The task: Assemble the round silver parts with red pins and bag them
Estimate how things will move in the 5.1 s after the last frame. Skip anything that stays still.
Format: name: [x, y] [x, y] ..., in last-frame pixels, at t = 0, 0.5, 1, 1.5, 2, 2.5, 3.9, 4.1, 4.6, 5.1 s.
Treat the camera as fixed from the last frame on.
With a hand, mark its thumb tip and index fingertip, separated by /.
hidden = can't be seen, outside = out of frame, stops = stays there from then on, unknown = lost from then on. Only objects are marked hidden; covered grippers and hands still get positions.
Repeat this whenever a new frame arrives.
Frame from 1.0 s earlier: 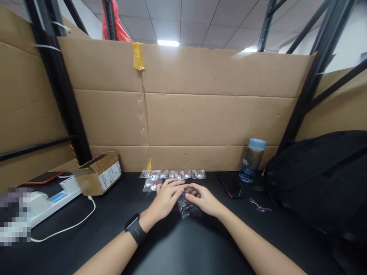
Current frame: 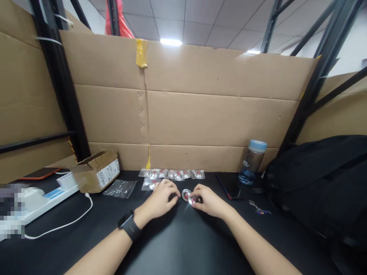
round silver part: [194, 199] [199, 200] [188, 195] [187, 196] [210, 183] hidden hidden hidden hidden hidden
round silver part: [186, 195] [186, 195] [186, 195] [186, 195] [186, 195] [187, 196] [211, 188] [210, 189] [207, 189] hidden
small red pin: hidden [199, 203] [186, 195] [188, 197] [172, 202] hidden [165, 199] stops
small red pin: [186, 196] [186, 196] [186, 196] [186, 196] [186, 196] [185, 198] [172, 203] stops
clear bag of silver parts: [150, 185] [150, 185] [150, 185] [150, 185] [150, 185] [150, 185] [154, 185] [152, 185] [158, 192] [157, 187]
left hand: [176, 196]/[179, 197] [179, 199]/[182, 200] [188, 197]/[187, 200] [186, 196]/[185, 200] [169, 196]/[169, 198] [184, 197]/[186, 200] [155, 183]/[156, 180] [149, 188]/[153, 180] [159, 188]/[156, 187] [154, 180]/[152, 187]
right hand: [192, 208]/[188, 199] [197, 208]/[192, 199] [184, 202]/[184, 192] [184, 209]/[183, 190] [207, 188]/[207, 182] [196, 198]/[194, 189] [209, 190]/[207, 187] [208, 191]/[206, 187] [200, 193]/[197, 187] [194, 198]/[191, 192]

